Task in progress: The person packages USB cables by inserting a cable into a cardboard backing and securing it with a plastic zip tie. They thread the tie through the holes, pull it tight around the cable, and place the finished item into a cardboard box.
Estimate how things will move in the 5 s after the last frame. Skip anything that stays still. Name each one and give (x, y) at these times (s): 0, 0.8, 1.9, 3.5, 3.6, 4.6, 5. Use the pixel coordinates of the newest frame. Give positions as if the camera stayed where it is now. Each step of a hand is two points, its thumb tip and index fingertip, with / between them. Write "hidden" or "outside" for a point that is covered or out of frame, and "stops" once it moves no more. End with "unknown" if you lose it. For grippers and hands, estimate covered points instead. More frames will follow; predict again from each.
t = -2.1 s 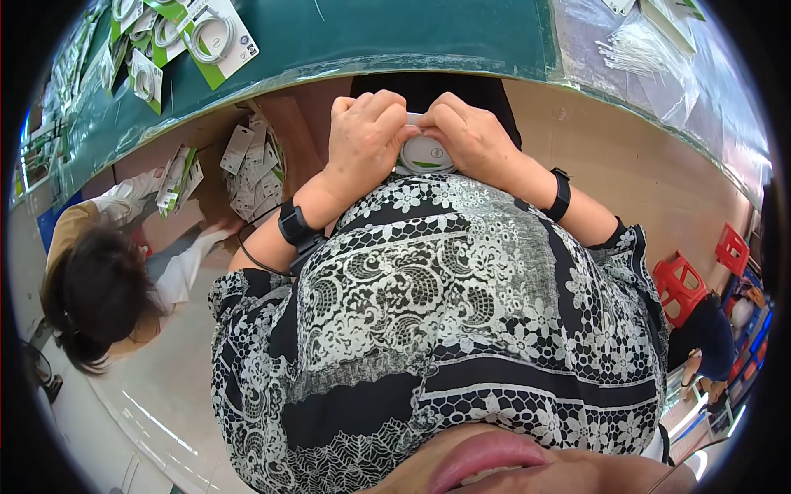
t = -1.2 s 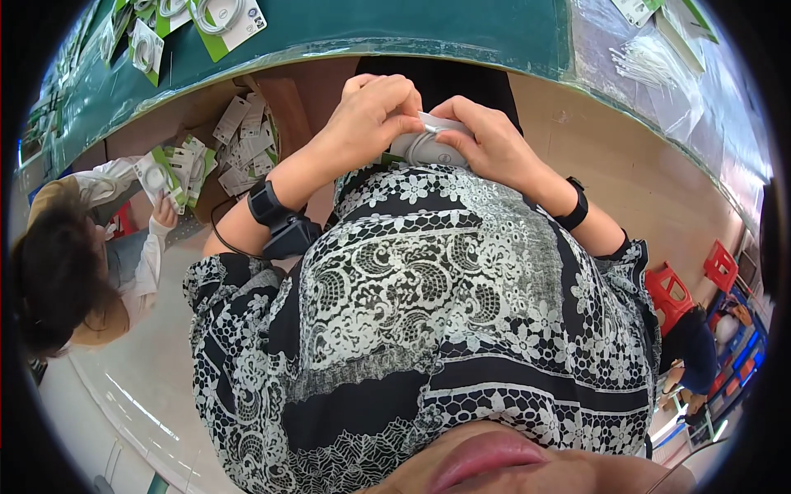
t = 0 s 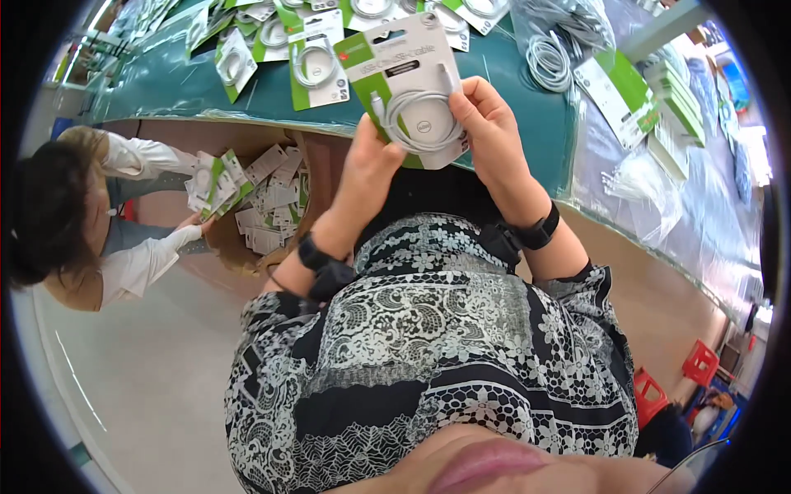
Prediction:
green and white carded USB cable: (408, 96) (437, 68) (437, 55) (349, 69) (348, 70) (374, 98) (355, 75)
left hand: (383, 123)/(386, 103) (418, 87)/(402, 73) (422, 79)/(416, 66) (336, 90)/(322, 61) (335, 91)/(322, 63) (364, 112)/(358, 91) (346, 103)/(344, 84)
right hand: (455, 94)/(451, 100) (463, 69)/(463, 73) (484, 44)/(466, 48) (383, 37)/(358, 46) (382, 39)/(357, 48) (368, 94)/(352, 83) (371, 58)/(378, 48)

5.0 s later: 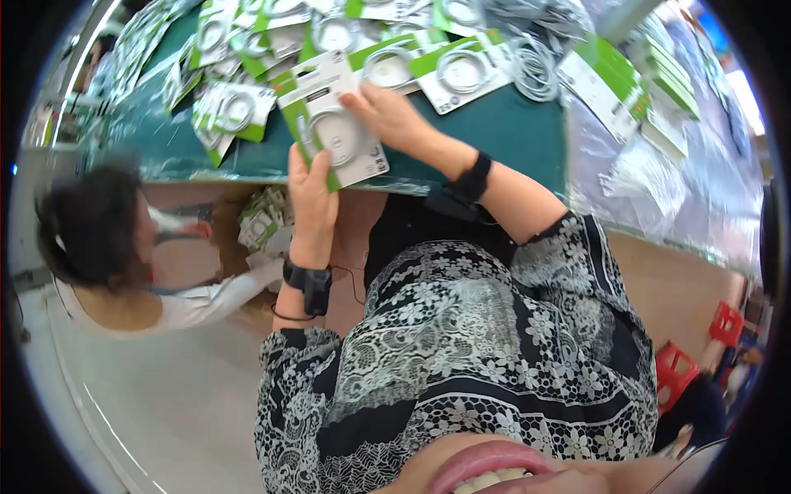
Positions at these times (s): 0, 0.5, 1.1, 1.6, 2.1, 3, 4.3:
green and white carded USB cable: (331, 123) (280, 87) (288, 98) stops
green and white carded USB cable: (461, 72) (456, 73) (412, 116) (422, 118) (411, 115) (406, 123) (255, 92)
left hand: (328, 151)/(323, 133) (276, 99)/(260, 88) (399, 126)/(409, 108) (433, 153)/(427, 121) (425, 146)/(416, 120) (418, 142)/(406, 121) (247, 93)/(248, 92)
right hand: (342, 105)/(348, 93) (450, 90)/(458, 77) (446, 137)/(434, 129) (446, 92)/(432, 96) (439, 97)/(429, 98) (426, 114)/(420, 104) (452, 70)/(463, 45)

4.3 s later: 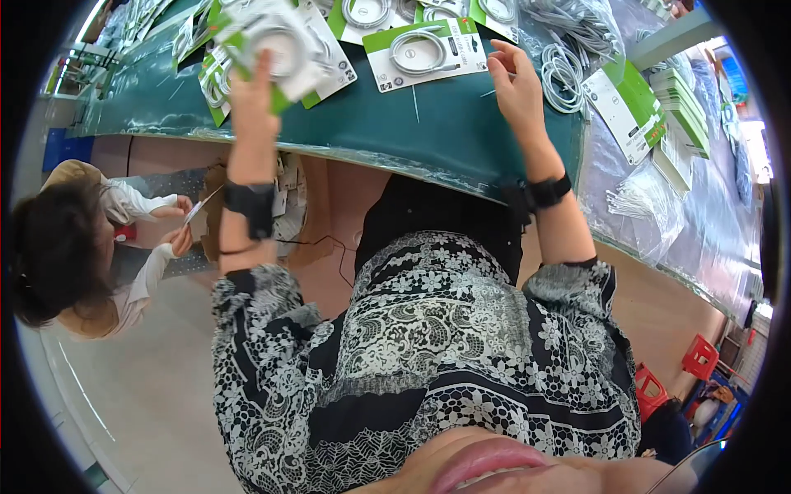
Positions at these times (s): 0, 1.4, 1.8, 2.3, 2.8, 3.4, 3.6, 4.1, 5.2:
green and white carded USB cable: (272, 52) (247, 51) (247, 51) (247, 51) (247, 51) (247, 51) (247, 51) (247, 51) hidden
green and white carded USB cable: (423, 56) (424, 89) (422, 94) (439, 93) (411, 89) (422, 91) (424, 82) (358, 67) (257, 26)
left hand: (265, 51)/(264, 52) (436, 101)/(430, 90) (432, 102)/(427, 89) (444, 110)/(442, 95) (419, 96)/(418, 86) (425, 93)/(422, 84) (410, 86)/(414, 80) (350, 135)/(346, 123) (363, 160)/(358, 149)
right hand: (480, 61)/(495, 38) (451, 86)/(449, 66) (451, 91)/(451, 73) (447, 85)/(446, 73) (458, 75)/(466, 61) (444, 92)/(450, 73) (450, 82)/(455, 73) (378, 42)/(382, 53) (368, 176)/(367, 174)

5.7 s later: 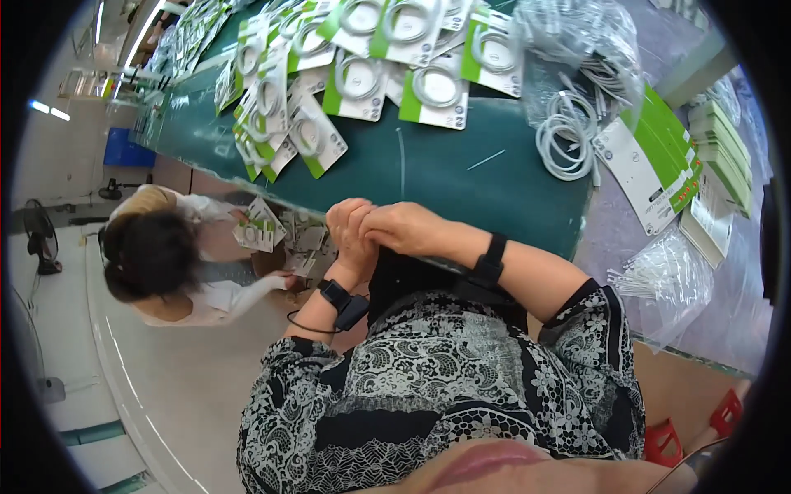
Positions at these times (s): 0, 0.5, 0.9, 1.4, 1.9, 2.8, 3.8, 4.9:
green and white carded USB cable: hidden hidden hidden (200, 190) (200, 190) (433, 157) (409, 138) (407, 141)
left hand: (378, 216)/(376, 207) (391, 204)/(391, 201) (393, 204)/(394, 200) (389, 215)/(390, 208) (388, 215)/(390, 208) (423, 138)/(412, 132) (397, 158)/(402, 138) (404, 156)/(409, 142)
right hand: (374, 236)/(371, 233) (409, 213)/(400, 215) (410, 216)/(402, 218) (406, 227)/(396, 228) (401, 233)/(391, 230) (396, 253)/(395, 251) (431, 144)/(427, 136) (436, 130)/(421, 128)

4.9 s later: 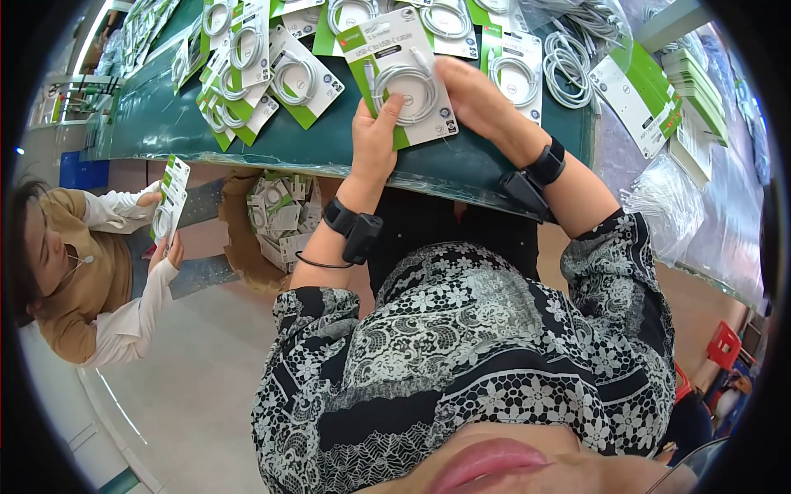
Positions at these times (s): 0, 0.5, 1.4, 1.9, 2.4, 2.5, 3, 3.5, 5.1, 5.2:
green and white carded USB cable: (399, 82) (325, 37) (250, 49) stops
green and white carded USB cable: (513, 77) (515, 68) (420, 77) (418, 74) (423, 77) (426, 76) (449, 94) (436, 89) stops
left hand: (399, 95)/(401, 84) (319, 39)/(316, 33) (432, 89)/(432, 71) (438, 95)/(431, 78) (453, 106)/(439, 85) (458, 112)/(442, 89) (481, 146)/(464, 101) (444, 105)/(441, 89) stops
right hand: (433, 65)/(413, 68) (463, 82)/(468, 55) (468, 85)/(479, 62) (456, 75)/(468, 61) (463, 86)/(468, 69) (466, 86)/(470, 67) (482, 90)/(482, 67) (480, 94)/(475, 75) (474, 88)/(477, 69) (475, 86)/(473, 74)

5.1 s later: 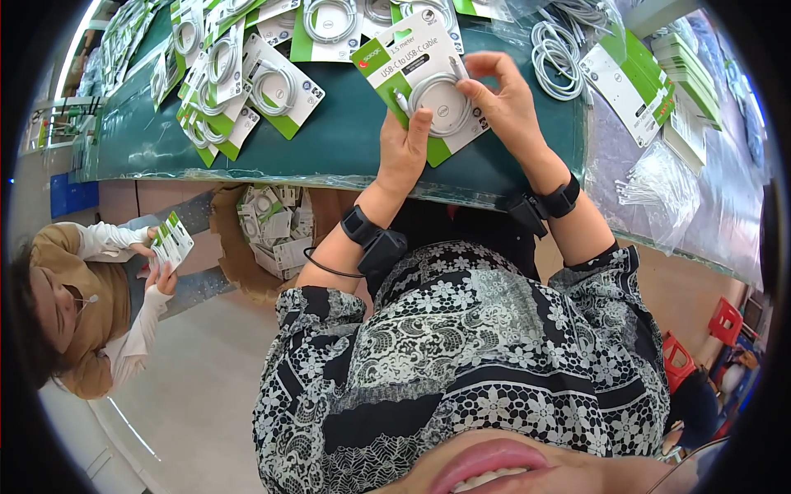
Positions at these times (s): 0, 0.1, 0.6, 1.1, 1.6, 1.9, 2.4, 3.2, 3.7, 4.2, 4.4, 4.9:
green and white carded USB cable: (424, 89) (423, 90) (447, 97) (428, 62) (390, 74) (395, 80) (330, 67) (221, 28) (221, 28) hidden hidden hidden
green and white carded USB cable: hidden hidden hidden (139, 233) (139, 233) (139, 233) (139, 233) (139, 233) (139, 233) (325, 111) (349, 103) (358, 105)
left hand: (429, 107)/(422, 79) (426, 108)/(422, 84) (427, 103)/(438, 103) (390, 115)/(389, 82) (390, 117)/(381, 97) (396, 122)/(382, 100) (321, 98)/(304, 86) (339, 120)/(332, 108) (343, 126)/(337, 124) (294, 149)/(279, 135) (331, 133)/(323, 118) (340, 143)/(329, 128)
right hand: (459, 82)/(461, 63) (460, 81)/(457, 68) (470, 101)/(440, 83) (455, 73)/(437, 59) (415, 83)/(400, 72) (417, 86)/(403, 75) (429, 70)/(400, 81) (405, 110)/(394, 110) (406, 115)/(399, 113) (405, 113)/(393, 109) (399, 95)/(388, 98) (392, 104)/(385, 111)

